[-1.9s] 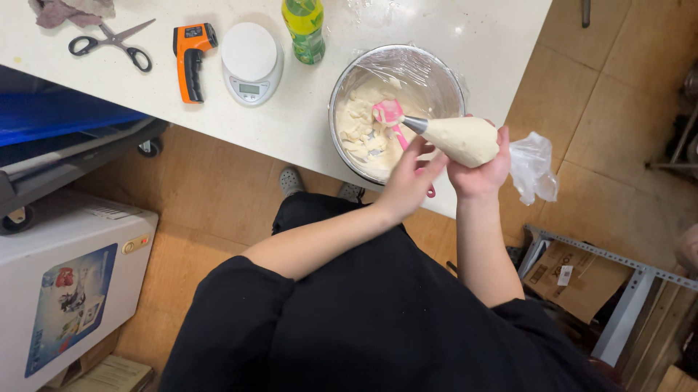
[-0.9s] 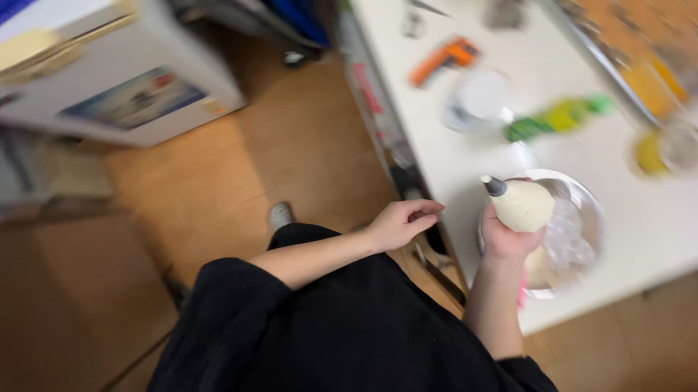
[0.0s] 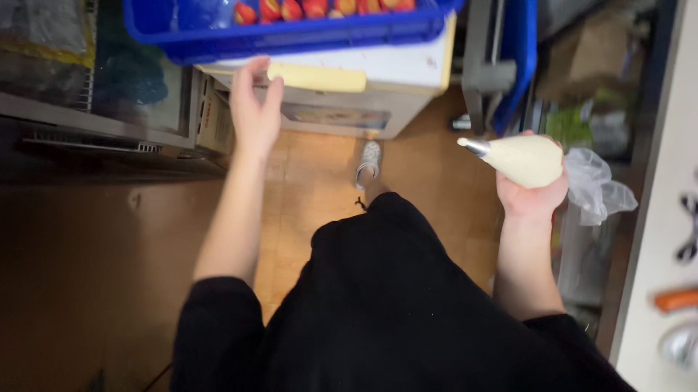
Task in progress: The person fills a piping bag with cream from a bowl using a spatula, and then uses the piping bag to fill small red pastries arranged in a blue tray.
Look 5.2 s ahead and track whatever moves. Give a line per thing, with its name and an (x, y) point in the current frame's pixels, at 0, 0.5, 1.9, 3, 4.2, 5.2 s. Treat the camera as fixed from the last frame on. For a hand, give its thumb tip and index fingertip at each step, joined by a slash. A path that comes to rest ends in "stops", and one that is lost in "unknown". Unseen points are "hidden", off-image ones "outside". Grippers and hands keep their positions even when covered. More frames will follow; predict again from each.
cream-filled piping bag: (523, 159) (495, 10) outside outside outside outside
left hand: (279, 81)/(267, 63) outside outside outside outside outside
right hand: (557, 146)/(550, 138) outside outside outside outside outside

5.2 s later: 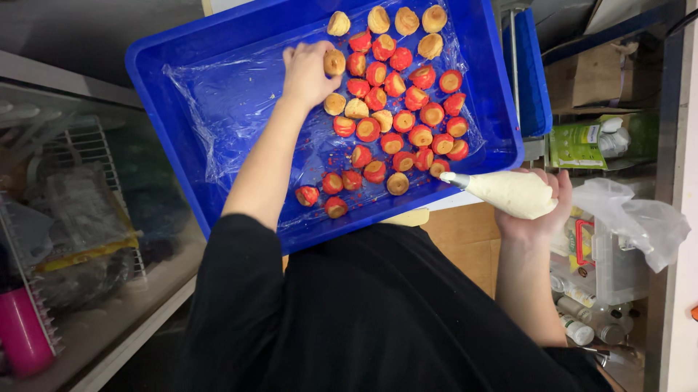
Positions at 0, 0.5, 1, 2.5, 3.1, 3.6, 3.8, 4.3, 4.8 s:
cream-filled piping bag: (510, 193) (481, 186) (463, 207) (465, 181) (478, 188) (488, 183) (475, 177) (481, 183) (489, 183)
golden puff pastry: (296, 89) (298, 71) (298, 71) (298, 71) (298, 71) (260, 91) (215, 111) stops
golden puff pastry: (334, 62) (380, 184) (374, 200) (207, 93) (197, 83) stops
left hand: (341, 81)/(336, 54) (392, 195)/(387, 159) (383, 208)/(385, 175) (224, 103)/(203, 81) (283, 87)/(258, 53) (268, 97)/(256, 79) (226, 113)/(210, 98) (306, 122)/(288, 98) (342, 116)/(332, 89)
right hand: (564, 175)/(550, 201) (565, 165)/(534, 193) (561, 190)/(517, 218) (520, 155)/(503, 190) (530, 163)/(515, 195) (528, 157)/(517, 181) (512, 148)/(504, 177) (519, 156)/(510, 182) (529, 160)/(518, 182)

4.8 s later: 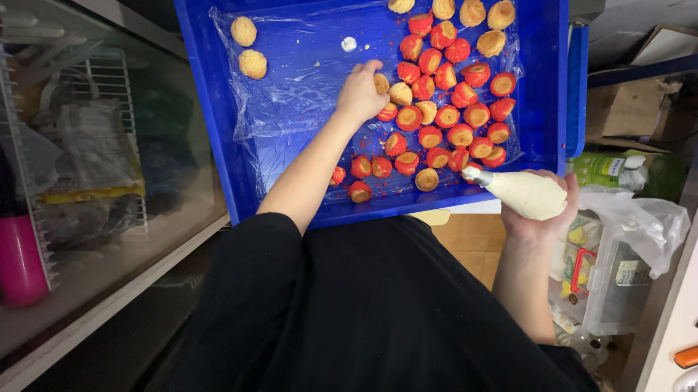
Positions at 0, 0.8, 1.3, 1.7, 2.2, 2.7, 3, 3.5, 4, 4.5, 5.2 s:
cream-filled piping bag: (526, 193) (529, 195) (510, 200) (510, 208) (507, 213) (510, 212) (524, 200) (534, 181) (546, 169) (558, 184) (510, 196)
golden puff pastry: (378, 84) (405, 141) (430, 167) (433, 174) (432, 180) (434, 179) (431, 169) (289, 112) (259, 94) stops
red puff pastry: (387, 111) (387, 111) (387, 111) (387, 111) (387, 111) (387, 111) (387, 111) (387, 111) (387, 111) (385, 108) (413, 169)
left hand: (384, 96)/(380, 65) (411, 162)/(416, 125) (436, 186)/(445, 149) (436, 192)/(449, 157) (435, 199)/(449, 162) (437, 202)/(449, 161) (439, 193)/(440, 154) (311, 122)/(290, 101) (282, 104)/(256, 81) (392, 118)/(378, 101) (416, 185)/(413, 152)
right hand: (573, 177)/(559, 197) (587, 179)/(568, 207) (600, 195)/(562, 215) (625, 213)/(566, 230) (629, 216)/(563, 232) (635, 215)/(570, 228) (630, 196)/(584, 214) (606, 158)/(579, 191) (620, 138)/(595, 174) (638, 160)/(610, 188) (633, 186)/(573, 206)

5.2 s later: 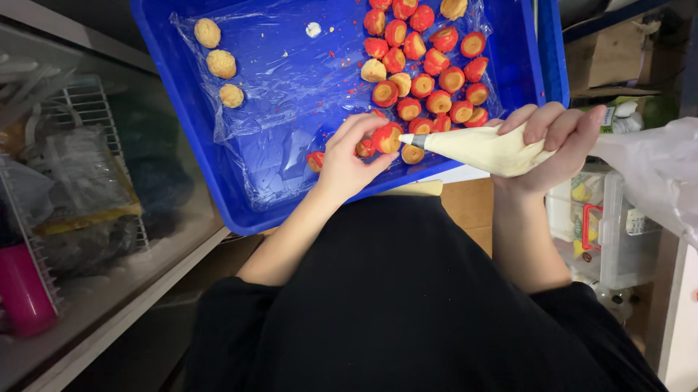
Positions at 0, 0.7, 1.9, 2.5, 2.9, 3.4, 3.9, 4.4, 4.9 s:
cream-filled piping bag: (489, 149) (471, 165) (500, 143) (502, 126) (506, 132) (491, 168) (498, 189) (492, 176) (475, 160)
red puff pastry: (387, 137) (385, 151) (265, 140) (241, 120) stops
red puff pastry: (315, 161) (315, 161) (315, 161) (315, 161) (315, 161) (315, 161) (315, 161) (326, 148) (365, 158)
left hand: (395, 154)/(385, 120) (395, 167)/(388, 134) (287, 142)/(264, 124) (252, 134)/(229, 114) (265, 155)/(246, 140) (247, 151)/(244, 146) (330, 135)/(316, 117) (336, 160)/(318, 134) (374, 173)/(369, 130)
right hand: (606, 114)/(551, 147) (591, 133)/(533, 166) (567, 92)/(544, 131) (559, 65)/(544, 109) (563, 75)/(547, 117) (555, 116)/(534, 156) (569, 147)/(544, 181) (566, 132)/(539, 168) (566, 112)/(528, 150)

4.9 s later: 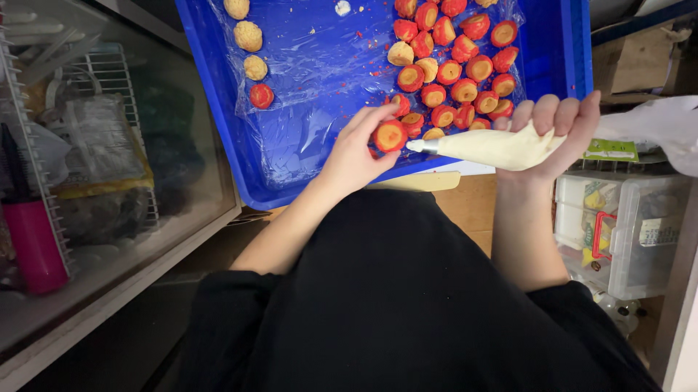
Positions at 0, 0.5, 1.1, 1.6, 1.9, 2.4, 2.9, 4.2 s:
cream-filled piping bag: (499, 147) (492, 156) (478, 159) (481, 156) (492, 147) (495, 138) (505, 131) (534, 116)
red puff pastry: (389, 135) (405, 143) (406, 147) (406, 145) (404, 140) (398, 136) hidden (268, 119)
left hand: (396, 153)/(396, 107) (407, 160)/(416, 117) (408, 162)/(419, 123) (409, 162)/(418, 122) (413, 160)/(416, 118) (404, 155)/(404, 113) (276, 139)/(266, 120) (377, 148)/(371, 125)
right hand: (601, 100)/(557, 138) (612, 120)/(554, 154) (597, 122)/(539, 156) (601, 113)/(544, 149) (612, 98)/(555, 135) (606, 82)/(557, 121) (578, 71)/(552, 112) (633, 87)/(595, 113)

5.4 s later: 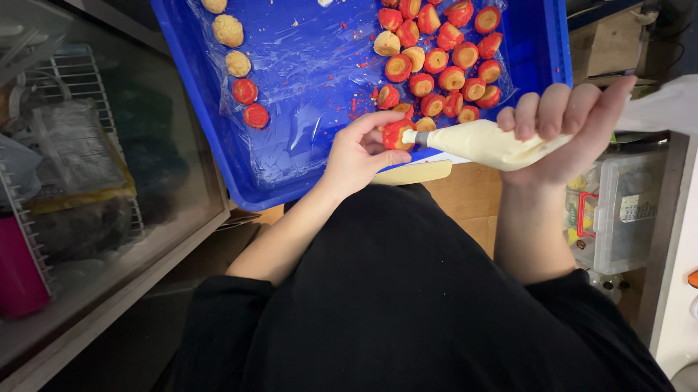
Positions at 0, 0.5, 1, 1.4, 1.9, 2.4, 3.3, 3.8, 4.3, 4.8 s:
cream-filled piping bag: (491, 144) (478, 146) (480, 143) (482, 144) (492, 144) (519, 118) (555, 90) (591, 177) outside outside
red puff pastry: (398, 135) (399, 136) (404, 136) (405, 138) (408, 139) (384, 129) (406, 113) (545, 141) outside outside
left hand: (408, 161)/(404, 117) (412, 162)/(407, 119) (413, 163)/(409, 120) (414, 164)/(411, 121) (412, 162)/(410, 120) (391, 153)/(386, 108) (399, 143)/(386, 100) (483, 176)/(490, 131) (585, 325)/(611, 307) outside/(671, 386)
right hand: (633, 89)/(569, 134) (616, 89)/(541, 144) (623, 89)/(551, 139) (627, 90)/(554, 140) (648, 92)/(574, 138) (627, 59)/(592, 110) (600, 35)/(599, 75) (650, 154)/(633, 184) outside outside

